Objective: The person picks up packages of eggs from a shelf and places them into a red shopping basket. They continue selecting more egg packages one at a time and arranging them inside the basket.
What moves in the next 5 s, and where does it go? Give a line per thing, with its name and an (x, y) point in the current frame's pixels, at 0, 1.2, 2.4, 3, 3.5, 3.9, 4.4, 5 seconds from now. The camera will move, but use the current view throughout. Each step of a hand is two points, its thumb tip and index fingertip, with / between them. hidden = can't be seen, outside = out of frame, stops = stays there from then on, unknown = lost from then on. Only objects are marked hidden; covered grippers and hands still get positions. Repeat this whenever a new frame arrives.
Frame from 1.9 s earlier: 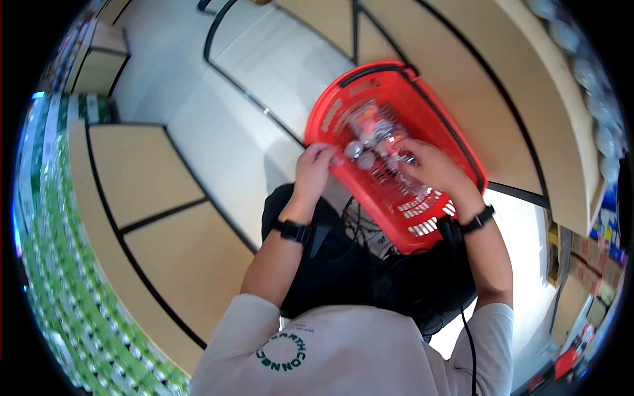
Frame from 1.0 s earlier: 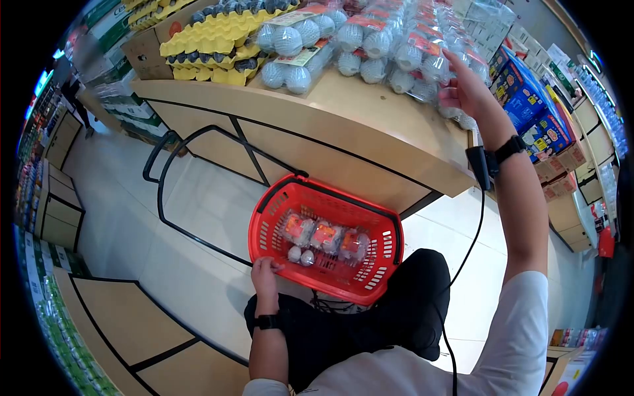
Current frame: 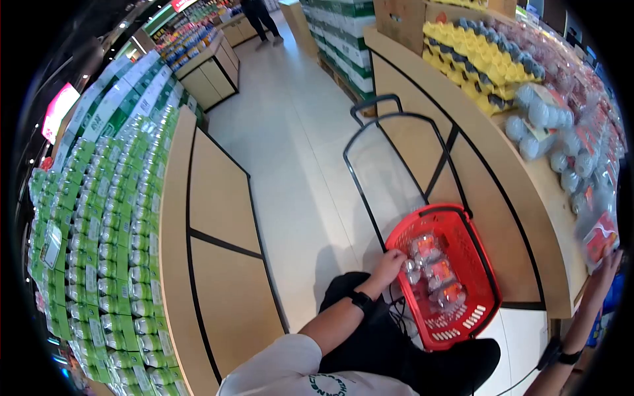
clear egg pack with red label: (598, 236) (426, 300) (426, 298) (427, 309) stops
right hand: (603, 247)/(613, 233) (422, 298)/(426, 290) (422, 294)/(419, 290) (422, 295)/(419, 290) (418, 288)/(417, 282) (456, 275)/(455, 267) (611, 258)/(603, 273) (609, 251)/(602, 267)

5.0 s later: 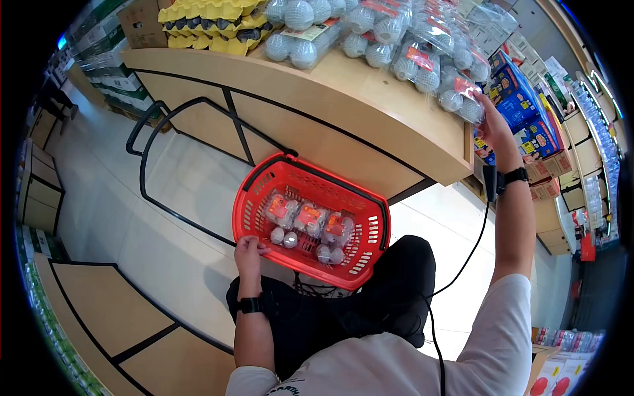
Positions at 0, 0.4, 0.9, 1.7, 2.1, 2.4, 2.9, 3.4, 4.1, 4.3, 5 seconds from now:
clear egg pack with red label: (462, 97) (483, 92) (303, 228) (294, 240) (299, 243) stops
clear egg pack with red label: (377, 20) (377, 20) (377, 20) (377, 20) (377, 20) (377, 20) (377, 20) (377, 20) (376, 20) (376, 20) (353, 98)
right hand: (477, 90)/(477, 108) (501, 100)/(503, 93) (312, 248)/(306, 227) (296, 250)/(293, 233) (305, 248)/(304, 237) (312, 245)/(310, 240) (311, 235)/(310, 230) (507, 108)/(493, 105) (397, 8)/(410, 23) (387, 6)/(398, 20) (383, 87)/(385, 65)

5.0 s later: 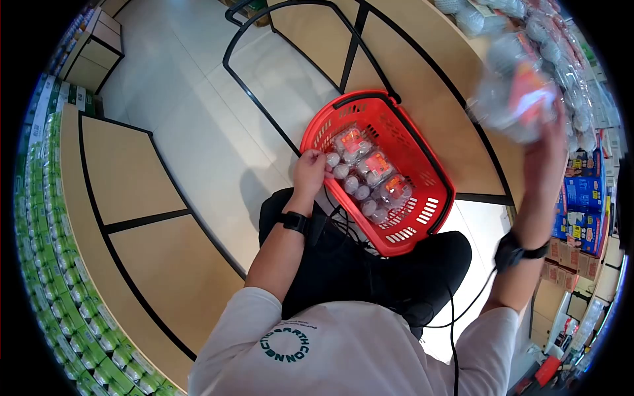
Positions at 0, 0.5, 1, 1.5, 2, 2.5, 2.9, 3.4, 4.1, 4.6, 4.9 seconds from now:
clear egg pack with red label: (515, 94) (345, 152) (346, 155) (343, 161) stops
clear egg pack with red label: (554, 103) (554, 103) (554, 103) (554, 103) (554, 103) (552, 102) (503, 147) (376, 142) (370, 140) stops
right hand: (542, 105)/(544, 88) (355, 148)/(363, 129) (356, 151)/(362, 132) (410, 165)/(409, 163) (576, 116)/(571, 124) (568, 104)/(562, 108) (527, 154)/(529, 132) (386, 138)/(383, 140) (374, 155)/(375, 156) (562, 103)/(551, 104) (537, 56)/(535, 73)

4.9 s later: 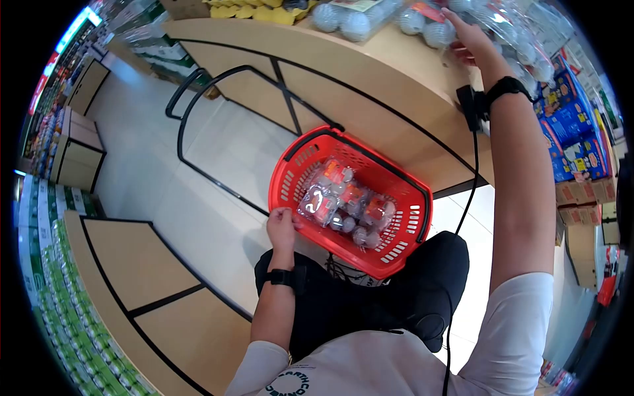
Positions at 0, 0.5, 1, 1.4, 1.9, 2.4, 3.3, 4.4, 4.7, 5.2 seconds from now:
clear egg pack with red label: (428, 22) (440, 31) (352, 222) stops
clear egg pack with red label: hidden hidden hidden hidden (539, 47) (535, 61) (397, 205) (367, 193) stops
left hand: (287, 205)/(290, 207) (287, 205)/(290, 207) (287, 206)/(290, 207) (287, 207)/(290, 207) (287, 207)/(290, 209) (288, 205)/(291, 206) (289, 205)/(292, 206) (295, 209)/(298, 210) (293, 214)/(296, 213) (343, 306)/(337, 335)
right hand: (442, 14)/(454, 33) (445, 11)/(448, 12) (359, 223)/(351, 197) (351, 215)/(348, 195) (461, 155)/(444, 138) (548, 56)/(543, 60) (427, 197)/(413, 192) (373, 195)/(378, 196) (388, 191)/(384, 192) (503, 271)/(496, 281)

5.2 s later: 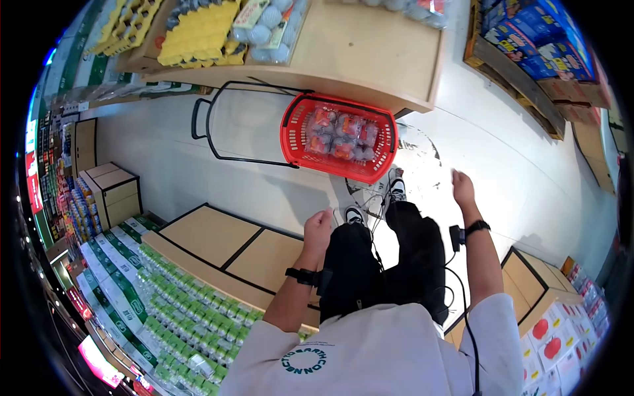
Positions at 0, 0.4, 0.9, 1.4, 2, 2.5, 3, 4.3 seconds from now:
clear egg pack with red label: outside outside outside outside outside outside (428, 9) (368, 137)
left hand: (325, 206)/(327, 222) (382, 262)/(379, 253) (501, 138)/(502, 162) (407, 14)/(419, 33) outside outside (429, 16)/(416, 16) (370, 138)/(366, 145)
right hand: (453, 170)/(453, 177) (471, 319)/(470, 323) (543, 251)/(544, 249) (521, 260)/(519, 262) (559, 222)/(554, 222) (574, 148)/(571, 151) (560, 62)/(560, 59) (550, 85)/(552, 88)

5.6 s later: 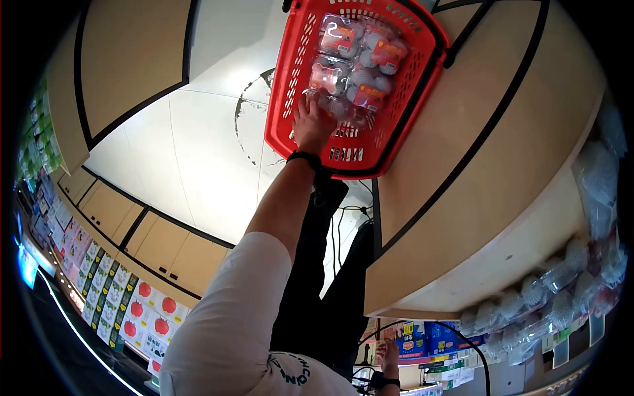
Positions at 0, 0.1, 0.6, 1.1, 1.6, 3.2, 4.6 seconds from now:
clear egg pack with red label: (574, 289) (574, 289) (574, 289) (574, 299) (562, 319) (342, 122) outside
clear egg pack with red label: hidden hidden hidden hidden (574, 273) (574, 273) (551, 348)
left hand: (332, 114)/(317, 90) (333, 112)/(315, 90) (340, 162)/(344, 149) (567, 335)/(571, 298) (550, 342)/(557, 320) (352, 122)/(351, 113) (533, 365)/(543, 353)
right hand: (387, 339)/(384, 337) (388, 338)/(385, 336) (396, 336)/(392, 335) (408, 321)/(404, 317) (414, 318)/(409, 316) (408, 320)/(405, 316) (420, 316)/(417, 313)

